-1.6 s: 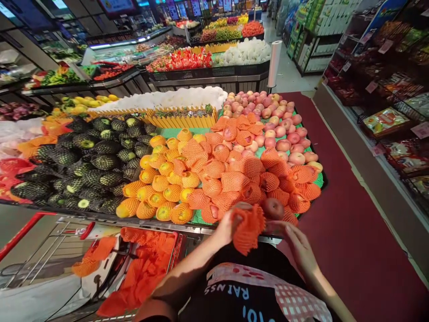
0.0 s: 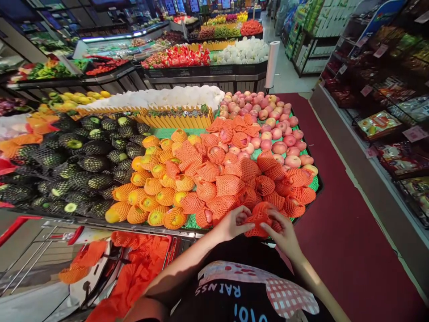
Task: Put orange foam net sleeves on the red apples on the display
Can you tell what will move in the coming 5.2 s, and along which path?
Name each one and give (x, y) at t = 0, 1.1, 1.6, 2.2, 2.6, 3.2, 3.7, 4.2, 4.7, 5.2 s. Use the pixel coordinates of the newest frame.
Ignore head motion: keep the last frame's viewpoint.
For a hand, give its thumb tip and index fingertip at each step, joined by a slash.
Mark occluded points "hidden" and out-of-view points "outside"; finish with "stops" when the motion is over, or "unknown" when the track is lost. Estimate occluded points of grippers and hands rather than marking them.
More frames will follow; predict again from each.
orange foam net sleeve: (260, 220) (273, 233) (271, 217) (268, 218) (271, 223) (251, 231) (258, 234) (273, 237) (292, 233) (278, 213)
red apple: (268, 211) (268, 211) (269, 215) (270, 220) (271, 223) (252, 231) (257, 234) (271, 236) (293, 234) (281, 210)
left hand: (256, 224)/(250, 220) (263, 221)/(260, 227) (256, 209)/(257, 210) (257, 209)/(261, 212) unknown
right hand: (262, 222)/(261, 216) (277, 218)/(278, 225) (271, 197)/(274, 205) (273, 200)/(274, 207) (276, 204)/(275, 212) (258, 215)/(256, 218) (252, 249)/(259, 229) (281, 248)/(267, 228) (304, 240)/(290, 228) (280, 221)/(281, 198)

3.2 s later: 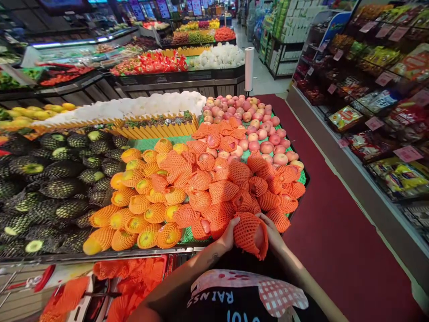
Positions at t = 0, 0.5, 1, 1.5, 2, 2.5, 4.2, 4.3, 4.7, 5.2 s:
orange foam net sleeve: (251, 234) (258, 237) (273, 236) (290, 229) (274, 211) (265, 212) (239, 223) stops
red apple: (252, 234) (258, 237) (272, 236) (291, 230) (277, 209) (266, 212) (239, 223) stops
red apple: hidden hidden hidden hidden hidden hidden (338, 205) (331, 210) (305, 230) (310, 213)
left hand: (239, 217)/(248, 221) (249, 222)/(253, 224) (265, 236)/(258, 210) (287, 227)/(290, 224) (269, 220)/(260, 205) (265, 218)/(257, 206) (185, 194)/(181, 187) (177, 190)/(171, 185) (185, 177)/(176, 179) (182, 185)/(166, 188)
right hand: (256, 217)/(254, 221) (255, 254)/(259, 231) (282, 247)/(266, 229) (302, 235)/(288, 225) (277, 219)/(275, 197) (270, 224)/(261, 194) (359, 202)/(331, 196) unknown

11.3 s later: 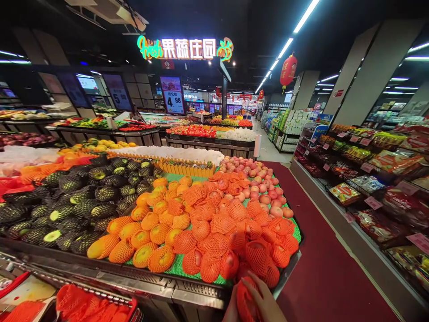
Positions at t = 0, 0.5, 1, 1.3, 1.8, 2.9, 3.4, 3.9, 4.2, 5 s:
red apple: (248, 301) (298, 277) (304, 253) (300, 216) (290, 217) hidden (291, 216) stops
orange foam net sleeve: (247, 301) (295, 278) (303, 255) (299, 217) (290, 218) hidden (291, 216) stops
left hand: (241, 280)/(257, 281) (279, 263)/(300, 273) (289, 250)/(302, 251) (288, 245)/(298, 242) (284, 234)/(297, 234) (276, 230)/(292, 232) (281, 236)/(296, 237) (294, 246)/(304, 252) (284, 243)/(291, 247) (205, 206)/(200, 205)
right hand: outside/(242, 280) (303, 314)/(291, 256) (311, 274)/(291, 249) (297, 224)/(293, 212) (295, 223)/(285, 216) (277, 214)/(269, 211) (285, 208)/(274, 204) (276, 239)/(259, 239) (272, 241)/(258, 236) (296, 274)/(294, 270)

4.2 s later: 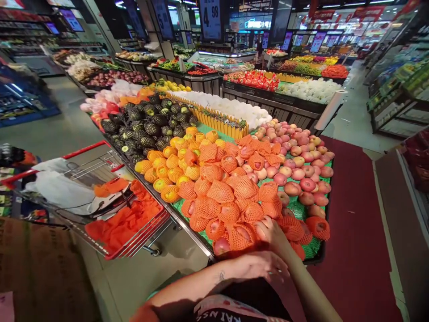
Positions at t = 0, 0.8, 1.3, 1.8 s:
orange foam net sleeve: hidden (203, 153) (206, 273) (205, 270)
left hand: (269, 260)/(278, 269) (202, 170)/(200, 167) (212, 253)/(217, 245) (209, 270)/(209, 257)
right hand: (269, 239)/(256, 225) (265, 295)/(269, 287) (207, 265)/(219, 245) (220, 258)/(230, 269)

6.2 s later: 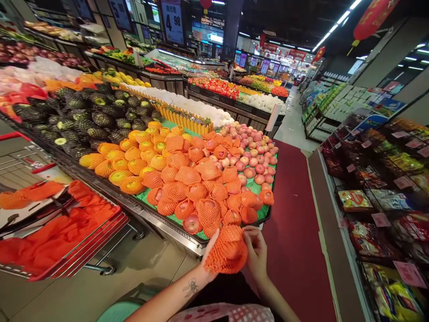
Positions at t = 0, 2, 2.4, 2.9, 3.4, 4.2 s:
orange foam net sleeve: (227, 250) (265, 206) (259, 185) (254, 187) (254, 186) (258, 184)
red-yellow apple: (229, 249) (266, 206) (258, 183) (254, 187) (254, 186) (258, 183)
apple in orange foam net: (249, 214) (249, 214) (249, 214) (247, 201) (245, 199) (247, 196)
left hand: (220, 226)/(236, 229) (260, 201)/(263, 202) (265, 200)/(265, 202) (254, 209)/(249, 191) (253, 201)/(243, 190) (255, 197)/(247, 187)
right hand: (247, 232)/(245, 236) (266, 212)/(265, 191) (257, 189)/(257, 176) (253, 192)/(248, 185) (248, 190)/(245, 189) (270, 181)/(272, 178)

